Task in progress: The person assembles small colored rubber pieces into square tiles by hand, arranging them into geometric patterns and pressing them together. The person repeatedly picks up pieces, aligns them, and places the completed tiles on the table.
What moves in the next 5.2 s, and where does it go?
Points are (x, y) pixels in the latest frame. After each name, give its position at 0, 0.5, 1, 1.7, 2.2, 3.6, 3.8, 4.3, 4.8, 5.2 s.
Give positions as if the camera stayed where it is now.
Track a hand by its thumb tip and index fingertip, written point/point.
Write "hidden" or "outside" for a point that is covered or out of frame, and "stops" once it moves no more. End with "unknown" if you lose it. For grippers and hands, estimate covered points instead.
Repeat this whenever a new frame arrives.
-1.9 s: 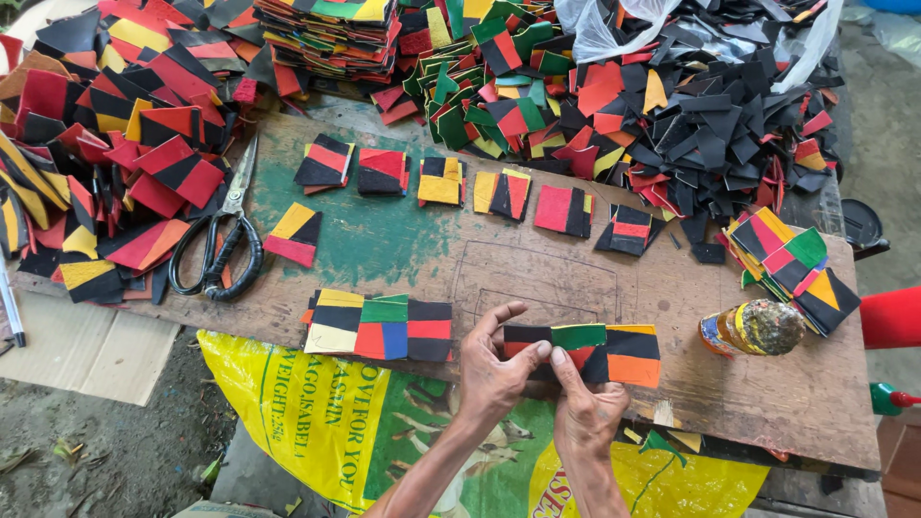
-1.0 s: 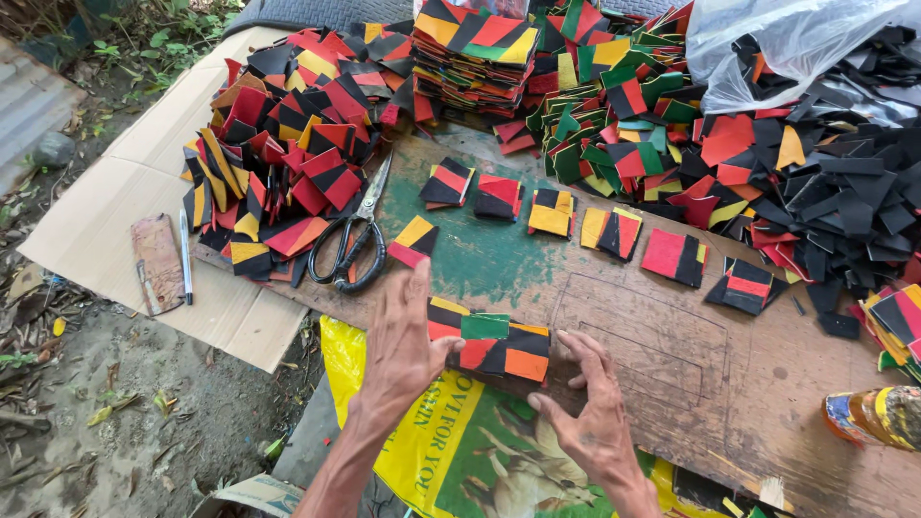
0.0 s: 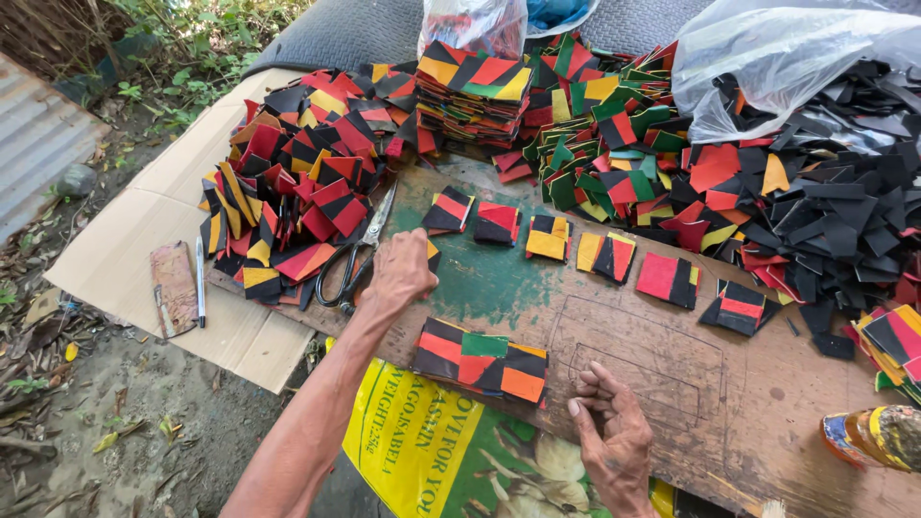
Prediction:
yellow, black and red striped tile: (430, 256) (422, 265) (511, 321) (681, 402) (724, 373) (857, 359) outside (918, 329) (899, 329) (899, 329)
crusty glue jar: (876, 437) (876, 437) (876, 437) (876, 437) (876, 437) (898, 485) (899, 485) (901, 482) (910, 489) (914, 482)
small stack of mostly black tiles: (738, 312) (738, 312) (738, 312) (738, 312) (738, 312) (738, 312) (738, 312) (738, 312) (738, 312) (768, 316)
black tile with a red stripe: (741, 308) (741, 308) (741, 308) (741, 308) (741, 308) (741, 308) (741, 308) (741, 308) (741, 308) (762, 313)
left hand: (430, 276)/(418, 246) (424, 259)/(421, 244) (519, 320)/(525, 312) (679, 413)/(673, 388) (727, 359)/(724, 353) (843, 344)/(857, 332) outside outside outside (764, 307)/(802, 285)
right hand: (574, 406)/(597, 366) (588, 407)/(603, 370) (613, 416)/(624, 384) (699, 429)/(715, 407) (786, 469)/(826, 448) (863, 472)/outside (864, 470)/outside (867, 466)/outside (871, 475)/outside (870, 472)/outside

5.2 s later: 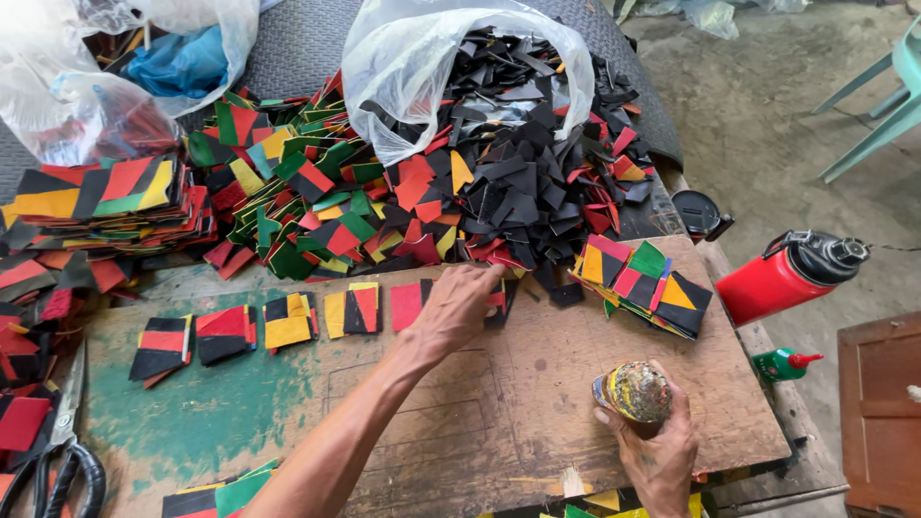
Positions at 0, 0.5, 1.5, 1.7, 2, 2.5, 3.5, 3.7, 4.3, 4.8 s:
crusty glue jar: (632, 393) (634, 398) (604, 401) stops
small stack of mostly black tiles: (497, 304) (497, 320) (401, 464) (390, 471) (365, 484) stops
black tile with a red stripe: (495, 299) (501, 313) (441, 419) (435, 415) (525, 374) (502, 427) (455, 452) stops
black, red and green tile: hidden hidden hidden hidden (434, 425) (440, 421) (397, 461) (395, 464) (369, 470) (395, 456)
left hand: (484, 303)/(500, 271) (495, 321)/(505, 280) (396, 451)/(398, 408) (405, 458)/(403, 413) (433, 467)/(425, 428) (430, 425)/(436, 405) (411, 487)/(394, 443) (406, 491)/(393, 447) (376, 470)/(372, 446) (397, 468)/(382, 428)
right hand: (598, 409)/(653, 368) (598, 422)/(663, 365) (437, 455)/(435, 408) (447, 427)/(439, 405) (520, 396)/(539, 375) (499, 431)/(496, 412) (445, 470)/(453, 432) stops

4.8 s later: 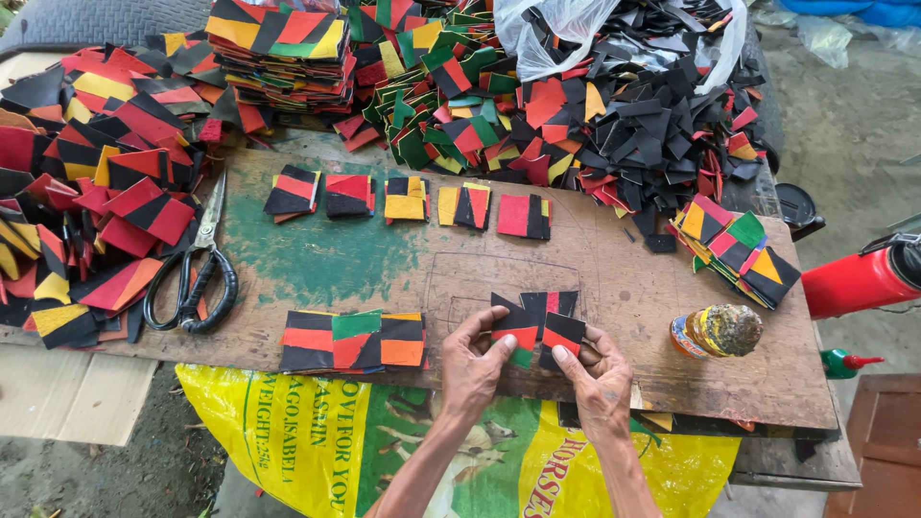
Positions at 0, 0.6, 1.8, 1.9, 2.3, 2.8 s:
left hand: (516, 340)/(505, 306) (521, 350)/(509, 299) (525, 348)/(512, 298) (525, 348)/(512, 298) (526, 349)/(512, 298) (531, 356)/(534, 318)
right hand: (558, 349)/(567, 325) (562, 343)/(571, 319) (562, 341)/(571, 319) (562, 342)/(571, 319) (562, 341)/(571, 318) (558, 359)/(581, 312)

